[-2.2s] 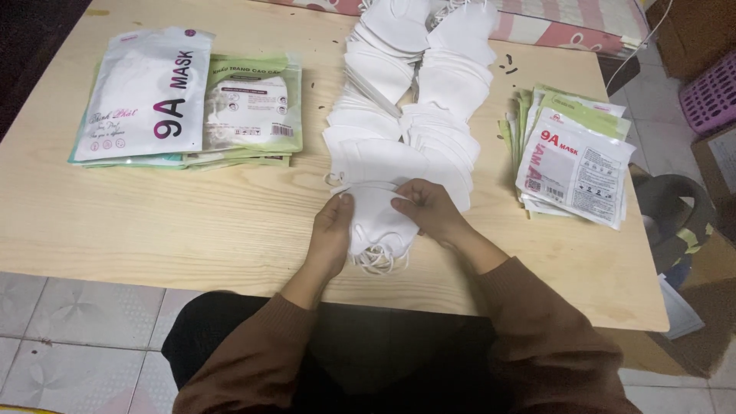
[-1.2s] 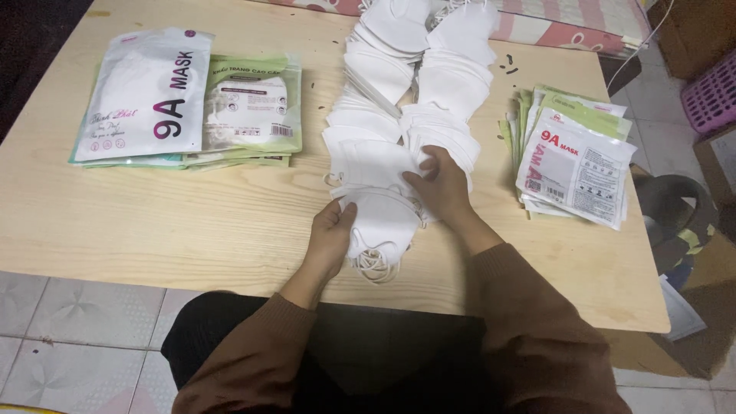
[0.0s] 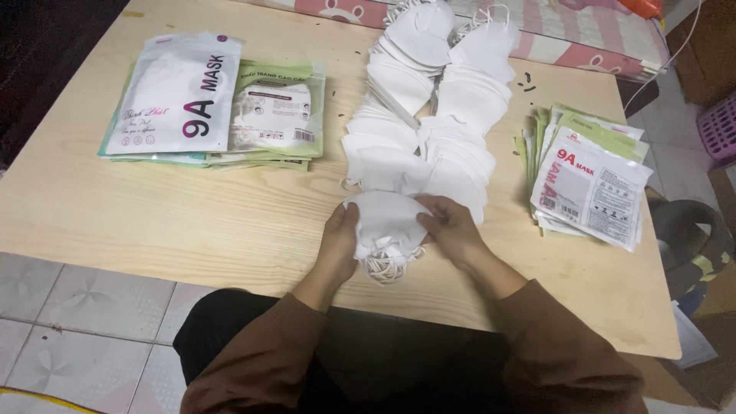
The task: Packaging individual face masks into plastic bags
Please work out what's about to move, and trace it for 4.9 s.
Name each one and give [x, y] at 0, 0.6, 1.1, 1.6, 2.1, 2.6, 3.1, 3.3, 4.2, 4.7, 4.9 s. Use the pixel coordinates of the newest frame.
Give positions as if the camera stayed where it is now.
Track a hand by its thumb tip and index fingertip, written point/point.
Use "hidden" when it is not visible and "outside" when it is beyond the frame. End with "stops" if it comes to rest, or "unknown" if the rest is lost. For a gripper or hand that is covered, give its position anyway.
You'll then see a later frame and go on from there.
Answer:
stack of white face masks: [386, 236] [391, 234] [392, 233] [393, 235] [380, 245] [393, 246] [400, 247] [400, 247] [374, 242] stops
white folded face mask: hidden hidden [391, 168] [427, 148] [415, 219] [397, 228] [402, 230] [399, 234] [306, 184] [345, 186] [361, 194]
white folded face mask: hidden hidden hidden hidden hidden hidden hidden hidden [383, 166] [436, 143] [431, 196]
left hand: [353, 203]/[362, 200] [366, 208]/[368, 196] [372, 215]/[384, 201] [372, 215]/[383, 205] [357, 199]/[380, 201] [366, 204]/[375, 204] [370, 206]/[383, 203] [377, 212]/[387, 205] [283, 170]/[292, 166] [307, 179]/[317, 179] [327, 184]/[340, 180]
right hand: [417, 214]/[416, 198] [423, 178]/[424, 166] [398, 180]/[413, 148] [443, 147]/[450, 136] [435, 208]/[431, 188] [426, 211]/[423, 201] [427, 214]/[421, 208] [418, 215]/[412, 209] [393, 180]/[406, 155] [439, 151]/[457, 124] [436, 175]/[438, 157]

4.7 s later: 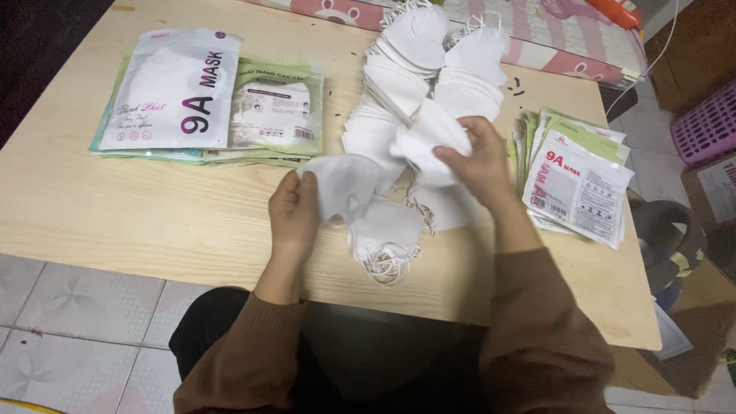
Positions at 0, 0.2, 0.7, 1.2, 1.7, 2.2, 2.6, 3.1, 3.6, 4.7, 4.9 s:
stack of white face masks: [386, 236] [386, 236] [386, 236] [386, 236] [386, 236] [391, 224] [401, 226] [401, 234] stops
white folded face mask: [343, 184] [358, 192] [361, 205] [286, 162] [304, 167] hidden hidden hidden hidden hidden hidden
white folded face mask: [432, 143] [428, 194] [375, 209] hidden hidden hidden hidden hidden hidden hidden hidden
white folded face mask: hidden hidden hidden [371, 155] [374, 153] [391, 204] hidden hidden hidden hidden hidden
white folded face mask: hidden hidden hidden hidden hidden [457, 188] [457, 182] [408, 223] hidden hidden hidden
white folded face mask: hidden hidden hidden hidden hidden hidden hidden hidden [456, 179] [465, 174] [476, 177]
left hand: [305, 177]/[314, 177] [325, 182]/[337, 178] [335, 185]/[352, 179] [254, 175]/[252, 158] [269, 176]/[270, 164] [355, 192]/[360, 184] [365, 202]/[372, 197] [366, 201]/[377, 197] [374, 206]/[380, 203] stops
right hand: [435, 150]/[452, 125] [434, 174]/[435, 156] [376, 193]/[375, 188] [383, 162]/[392, 146] [386, 158]/[394, 147] [469, 182]/[472, 166] [491, 170]/[487, 164] [434, 207]/[429, 205] [442, 197]/[440, 188] [495, 170]/[504, 161] [500, 173]/[504, 163]

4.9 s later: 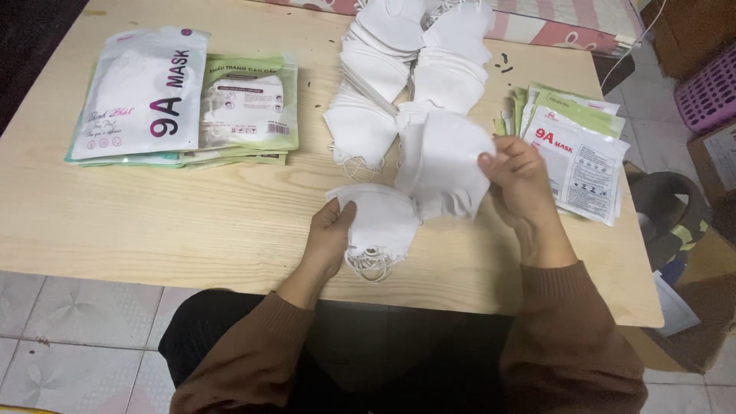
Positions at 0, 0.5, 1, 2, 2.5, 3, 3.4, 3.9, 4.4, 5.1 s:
stack of white face masks: [381, 225] [369, 233] [377, 230] [385, 232] [384, 230] [389, 233] [369, 236] [377, 235] stops
white folded face mask: [453, 163] [393, 211] [381, 213] hidden hidden hidden hidden hidden hidden hidden
small bunch of white face masks: hidden hidden hidden [430, 170] [430, 182] [451, 164] [403, 223] [396, 230] [391, 229] [388, 225]
left hand: [351, 202]/[357, 196] [348, 199]/[357, 196] [354, 200]/[363, 196] [355, 206]/[363, 201] [357, 209]/[361, 199] [363, 209]/[371, 201] [352, 203]/[365, 199] [354, 199]/[369, 200] [350, 198]/[363, 202] [335, 200]/[342, 202]
right hand: [478, 157]/[483, 147] [411, 196]/[408, 189] [402, 207]/[398, 200] [427, 189]/[428, 182] [446, 186]/[458, 171] [480, 153]/[489, 140] [424, 199]/[426, 186] [405, 208]/[407, 200] [406, 208]/[406, 199] [408, 205]/[410, 194]

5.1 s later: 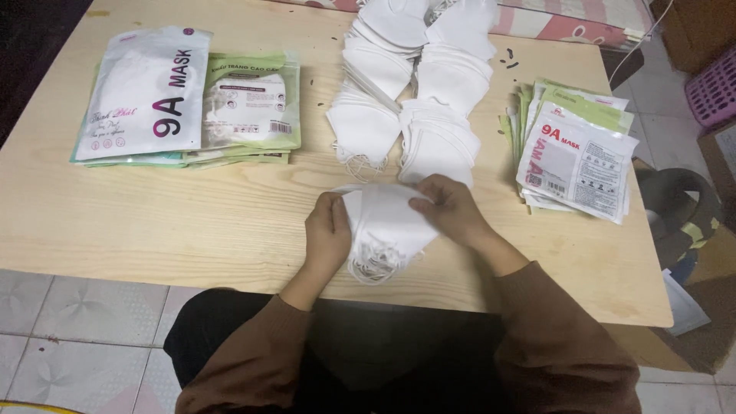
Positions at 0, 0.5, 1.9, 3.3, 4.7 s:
stack of white face masks: [382, 232] [386, 234] [400, 239] [385, 222] [408, 145]
left hand: [338, 199]/[345, 201] [351, 200]/[367, 200] [370, 214]/[373, 206] [328, 194]/[332, 191] [355, 202]/[367, 199]
right hand: [411, 204]/[413, 192] [411, 202]/[413, 192] [447, 185]/[465, 156] [407, 200]/[410, 189] [431, 163]/[436, 156]

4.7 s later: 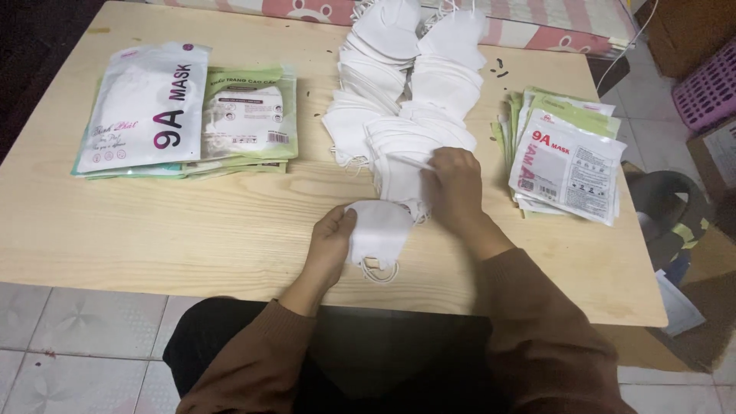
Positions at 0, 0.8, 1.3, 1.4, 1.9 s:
white folded face mask: [405, 182] [385, 226] hidden hidden hidden
right hand: [425, 170]/[429, 162] [388, 211]/[390, 205] [416, 186]/[425, 150] [417, 187]/[427, 150] [433, 162]/[436, 155]

